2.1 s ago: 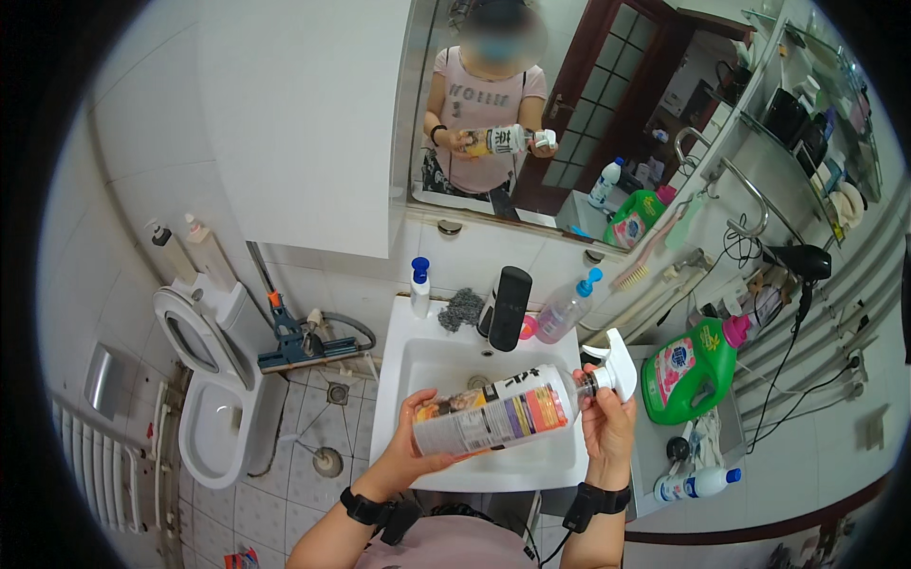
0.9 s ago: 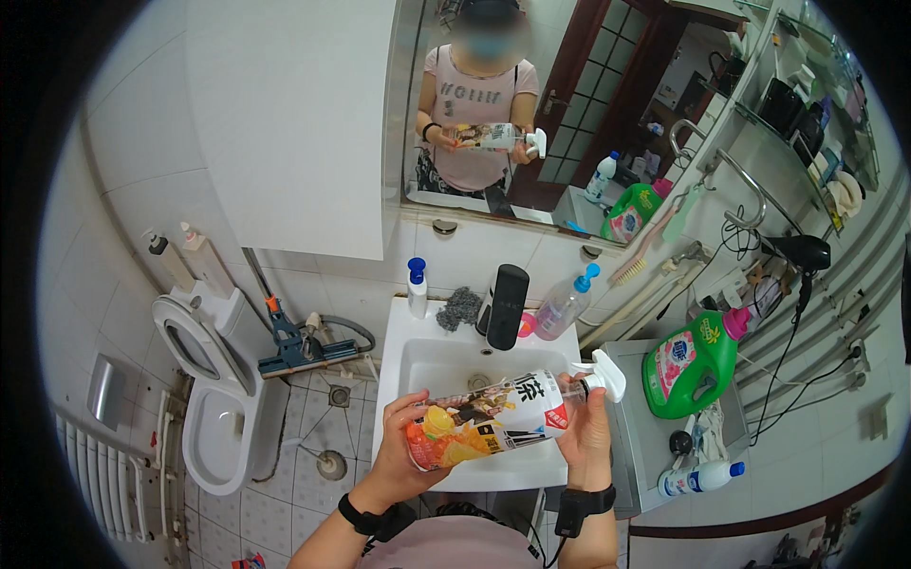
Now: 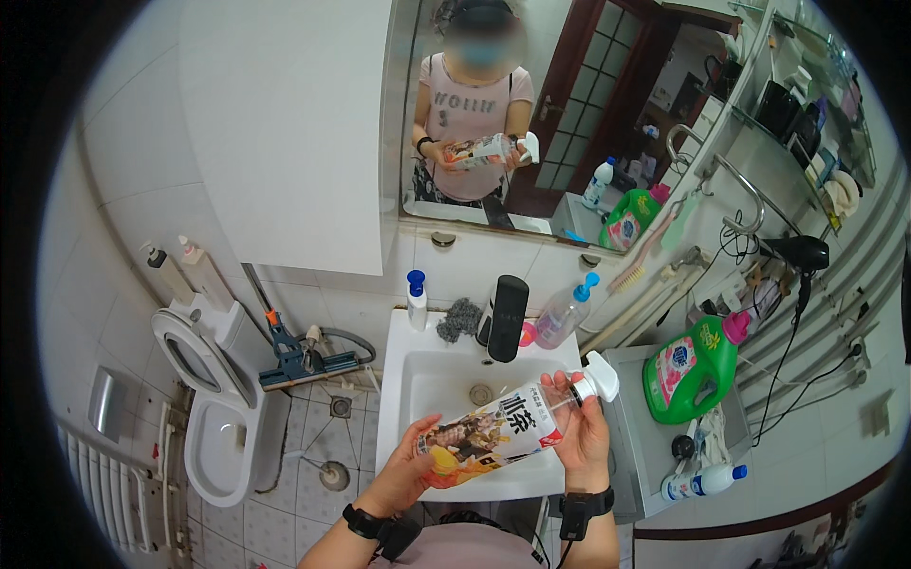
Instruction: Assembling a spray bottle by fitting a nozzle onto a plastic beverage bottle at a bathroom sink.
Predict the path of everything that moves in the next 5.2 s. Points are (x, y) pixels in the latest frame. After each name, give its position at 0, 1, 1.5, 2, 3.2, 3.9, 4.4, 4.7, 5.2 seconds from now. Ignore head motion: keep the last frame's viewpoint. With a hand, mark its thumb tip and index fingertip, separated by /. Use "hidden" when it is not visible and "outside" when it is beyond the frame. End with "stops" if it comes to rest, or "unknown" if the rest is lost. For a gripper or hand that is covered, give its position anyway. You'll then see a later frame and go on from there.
clear plastic iced tea bottle: (491, 434) (495, 458) (500, 466) (494, 458) (493, 449) (482, 440) (465, 402) (489, 386) (492, 381)
white trigger spray nozzle: (595, 380) (577, 406) (573, 415) (559, 408) (526, 405) (607, 370) (599, 362) (537, 341) (522, 347)
left hand: (445, 461)/(433, 412) (473, 502)/(458, 451) (479, 505)/(465, 458) (483, 500)/(464, 440) (501, 480)/(493, 415) (484, 468)/(478, 412) (478, 426)/(456, 375) (499, 408)/(480, 362) (506, 400)/(483, 355)
right hand: (592, 392)/(575, 373) (570, 394)/(558, 394) (568, 403)/(558, 409) (545, 404)/(536, 387) (523, 427)/(536, 389) (609, 381)/(613, 357) (580, 359)/(600, 342) (523, 342)/(535, 333) (514, 348)/(530, 333)

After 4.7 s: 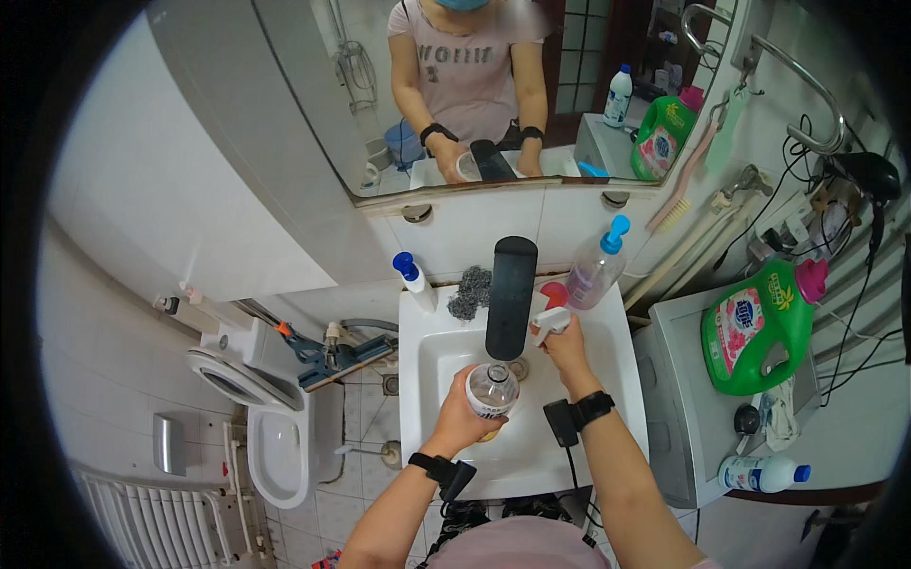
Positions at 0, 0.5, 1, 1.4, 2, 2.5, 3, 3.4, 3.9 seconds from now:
clear plastic iced tea bottle: (491, 394) (494, 387) (499, 386) (502, 379) (509, 373) stops
white trigger spray nozzle: (551, 323) (537, 330) (533, 328) (581, 337) (603, 355) (609, 357) (602, 359) (592, 357) (566, 350)
left hand: (505, 419)/(478, 366) (513, 407)/(481, 357) (517, 403)/(484, 354) (519, 396)/(488, 350) (528, 390)/(494, 344) (526, 391)/(493, 344) unknown
right hand: (533, 328)/(549, 312) (527, 332)/(544, 311) (534, 333)/(548, 309) (578, 343)/(592, 320) (589, 355)/(608, 339) (592, 354)/(610, 340) (587, 358)/(604, 341) (577, 357)/(592, 340) (550, 352)/(553, 326)

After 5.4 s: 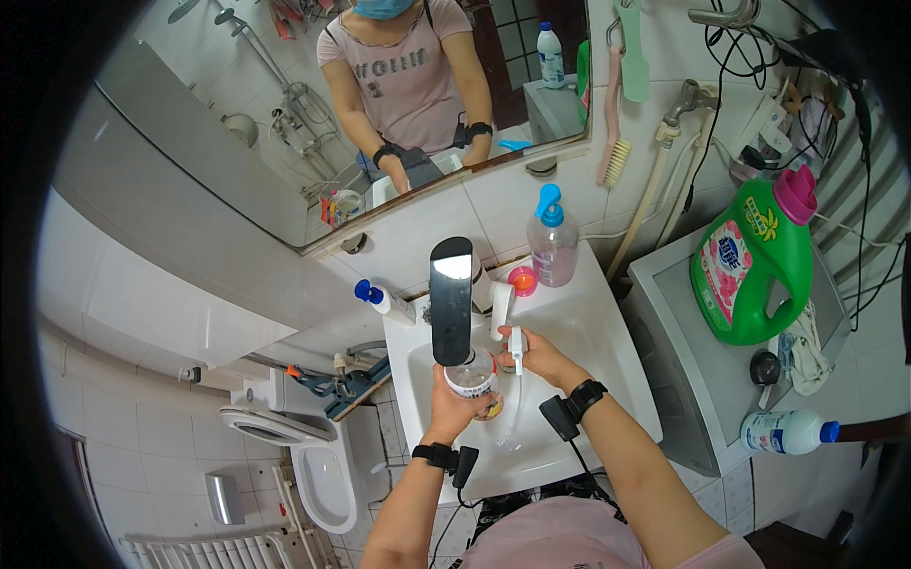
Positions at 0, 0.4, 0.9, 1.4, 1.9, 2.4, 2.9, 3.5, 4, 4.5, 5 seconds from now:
clear plastic iced tea bottle: (473, 380) (472, 380) (472, 380) (470, 387) (442, 437) (431, 473) (432, 491) (435, 503) (436, 502) (430, 510) (428, 509)
white trigger spray nozzle: (517, 346) (516, 345) (516, 346) (515, 347) (524, 356) (578, 408) outside outside outside (428, 518) (432, 506)
white faucet lever: (501, 309) (501, 309) (501, 309) (498, 313) (485, 325) hidden hidden hidden hidden hidden hidden
right hand: (498, 358)/(498, 330) (497, 357)/(498, 331) (497, 358)/(498, 330) (495, 359)/(495, 331) (501, 364)/(504, 334) (552, 409)/(580, 353) outside/(500, 545) outside/(380, 543) outside/(375, 505) (420, 522)/(397, 461) (418, 513)/(418, 461)

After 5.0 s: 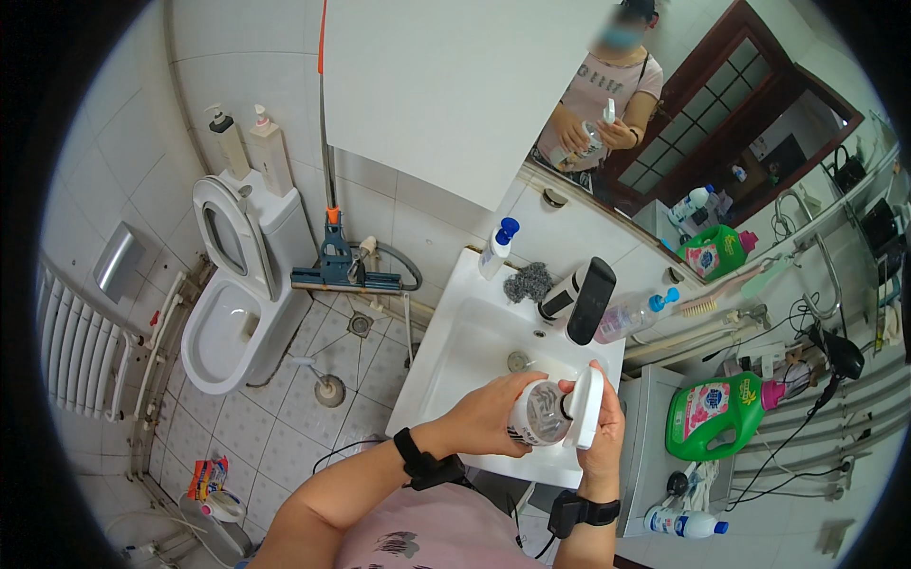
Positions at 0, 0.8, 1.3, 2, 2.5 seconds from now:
white trigger spray nozzle: (585, 407) (598, 414) (596, 393) (598, 397) (599, 389)
right hand: (573, 408)/(591, 359) (591, 419)/(598, 387) (570, 413)/(588, 384) (589, 413)/(591, 382) (588, 410)/(589, 378)

